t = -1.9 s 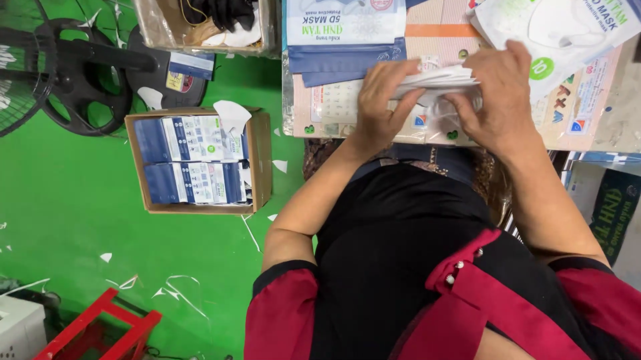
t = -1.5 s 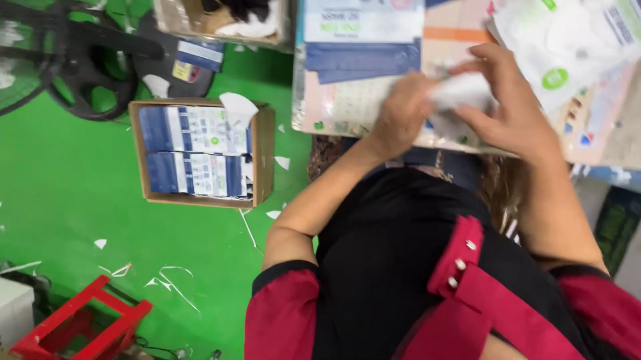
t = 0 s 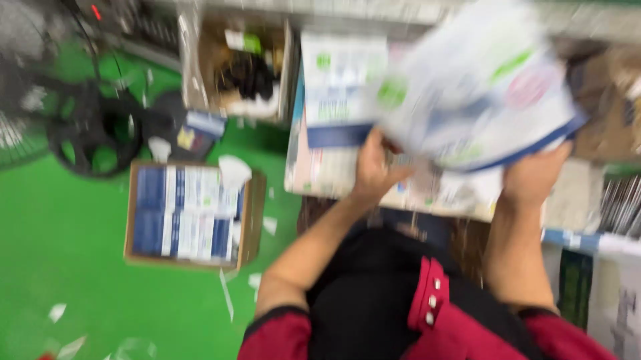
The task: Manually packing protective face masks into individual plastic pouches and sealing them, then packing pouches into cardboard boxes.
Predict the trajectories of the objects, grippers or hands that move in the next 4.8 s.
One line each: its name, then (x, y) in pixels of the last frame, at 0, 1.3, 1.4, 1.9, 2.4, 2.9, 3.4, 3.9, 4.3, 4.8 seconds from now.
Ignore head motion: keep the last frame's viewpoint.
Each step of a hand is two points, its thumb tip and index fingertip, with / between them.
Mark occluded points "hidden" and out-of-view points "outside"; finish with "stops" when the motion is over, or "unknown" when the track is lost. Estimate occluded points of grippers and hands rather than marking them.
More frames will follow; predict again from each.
white and blue mask pouch: (473, 90) (455, 166) (441, 164) (444, 189) (430, 189) (495, 155) (515, 106) (516, 100) stops
left hand: (423, 167)/(403, 141) (422, 173)/(420, 156) (405, 164)/(404, 155) (402, 179)/(401, 164) (386, 176)/(386, 169) (444, 163)/(441, 145) (491, 125)/(473, 83) (460, 257)/(463, 250) (467, 245)/(467, 239) (461, 222)/(465, 220)
right hand: (513, 123)/(548, 95) (453, 187)/(445, 170) (503, 171)/(538, 152) (491, 171)/(491, 165) (458, 187)/(458, 182) (541, 159)/(547, 139) (542, 130)/(584, 103) (405, 140)/(404, 128) (405, 145)/(403, 133) (408, 151)/(405, 140)

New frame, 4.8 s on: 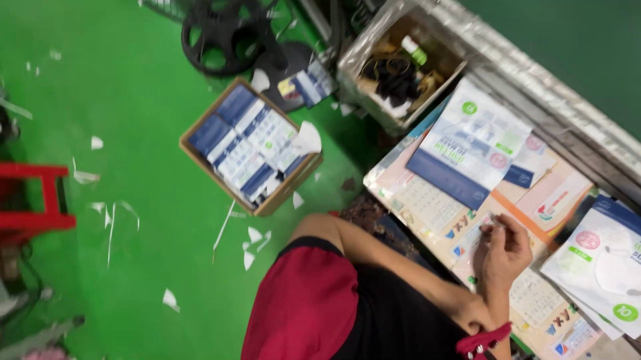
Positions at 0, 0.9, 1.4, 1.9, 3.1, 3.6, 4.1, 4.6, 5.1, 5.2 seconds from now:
stack of white face masks: hidden hidden outside outside (576, 271) (549, 251) (562, 274) outside (611, 271) (594, 258)
white and blue mask pouch: (471, 143) (471, 143) (471, 143) (471, 143) (471, 143) (471, 143) (471, 143) (471, 143) (566, 147) (593, 173)
left hand: (483, 321)/(487, 322) (520, 253)/(524, 242) (607, 106)/outside outside (497, 240)/(531, 238) (495, 243)/(533, 222) (504, 236)/(517, 231) (472, 163)/(493, 156) (533, 180)/(539, 169) (544, 216)/(555, 201)
right hand: (498, 227)/(502, 217) (506, 230)/(508, 225) (513, 232)/(517, 221) (519, 234)/(522, 223) (535, 273)/(594, 261) (518, 254)/(548, 240) (534, 271)/(578, 250) (590, 269)/(600, 252) (578, 239)/(610, 224) (569, 233)/(581, 217)

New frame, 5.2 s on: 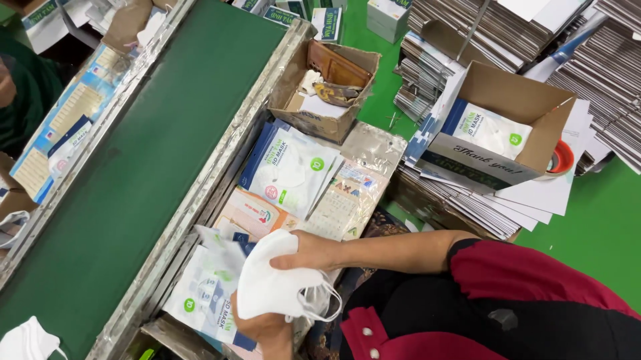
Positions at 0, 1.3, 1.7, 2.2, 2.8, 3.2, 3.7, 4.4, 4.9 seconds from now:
stack of white face masks: (278, 280) (321, 243) (271, 286) (252, 279) hidden hidden hidden hidden hidden
white and blue mask pouch: (225, 265) (252, 251) (245, 279) (248, 271) (282, 292) (291, 312) (289, 325) (260, 240) (260, 240)
left hand: (271, 279)/(255, 281) (286, 289)/(273, 280) (273, 288)/(260, 282) (293, 276)/(283, 267) (285, 308)/(276, 302) (280, 348)/(279, 342) (296, 344)/(292, 336) (329, 305)/(323, 302) (396, 298)/(389, 295)
right hand: (276, 265)/(264, 252) (303, 249)/(299, 236) (291, 266)/(285, 262) (304, 287)/(274, 273) (309, 282)/(298, 276) (320, 278)/(317, 273) (339, 299)/(324, 289) (289, 274)/(268, 265) (279, 309)/(267, 309)

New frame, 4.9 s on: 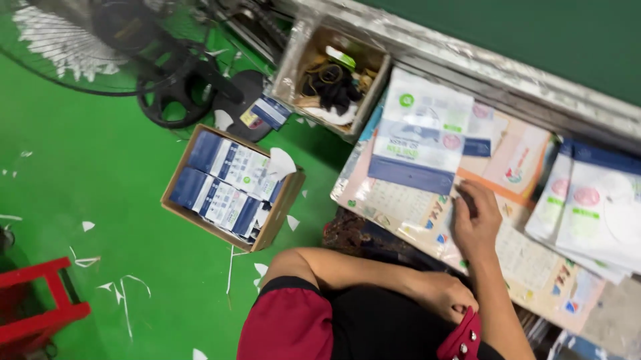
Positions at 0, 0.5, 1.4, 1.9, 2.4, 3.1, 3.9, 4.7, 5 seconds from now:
stack of white face masks: hidden outside outside (434, 62) (550, 158) (501, 210) (494, 230) (485, 214) (479, 203)
white and blue mask pouch: (421, 132) (421, 132) (421, 132) (421, 132) (421, 132) (421, 132) (421, 132) (434, 137) (488, 156)
left hand: (465, 325)/(465, 315) (478, 322)/(468, 310) (483, 6)/outside unknown
right hand: (460, 201)/(462, 188) (462, 201)/(464, 189) (473, 204)/(473, 190) (475, 205)/(476, 192) (514, 209)/(538, 180) (489, 237)/(523, 205) (486, 235)/(507, 198) (516, 212)/(520, 196) (503, 203)/(503, 189)

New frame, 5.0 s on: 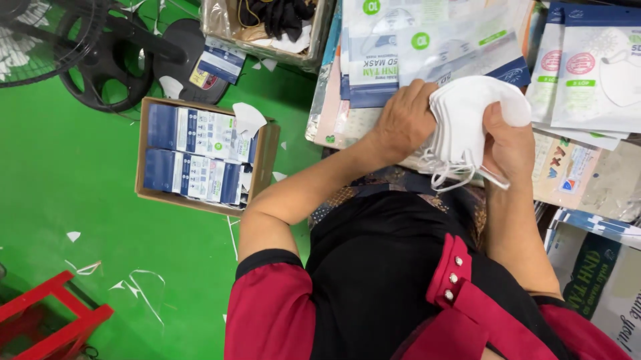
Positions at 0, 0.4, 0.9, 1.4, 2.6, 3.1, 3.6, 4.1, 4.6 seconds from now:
stack of white face masks: (471, 120) (474, 136) (472, 151) (498, 124) (540, 82) hidden hidden hidden hidden
white and blue mask pouch: (463, 52) (479, 79) (507, 103) (497, 57) (546, 75) (490, 137) (505, 175) (525, 181) (550, 71)
left hand: (435, 111)/(433, 105) (452, 128)/(463, 108) (457, 146)/(455, 136) (466, 114)/(457, 119) (511, 123)/(513, 104) (476, 188)/(472, 149) (449, 165)/(454, 157) (496, 175)/(497, 166) (548, 70)/(521, 39)
right hand: (491, 105)/(488, 88) (495, 121)/(493, 105) (487, 134)/(490, 121) (531, 109)/(542, 92) (501, 138)/(513, 124) (488, 157)/(482, 143) (541, 181)/(540, 171) (571, 183)/(564, 183) (573, 92)/(592, 83)

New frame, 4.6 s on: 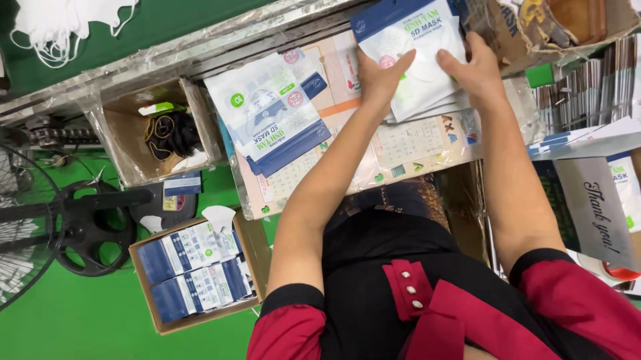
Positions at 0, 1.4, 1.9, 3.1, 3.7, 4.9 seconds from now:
white and blue mask pouch: (413, 52) hidden (575, 196) hidden hidden hidden
printed cardboard box: (591, 205) (591, 205) (591, 205) (609, 195) (595, 182) (526, 206)
orange tape dispenser: (613, 272) (613, 272) (613, 272) (613, 272) (613, 272) (582, 228)
left hand: (409, 53)/(376, 40) (491, 169)/(503, 83) (582, 186)/(628, 132) (558, 193)/(581, 169) (532, 195)/(582, 176) (520, 202)/(541, 205)

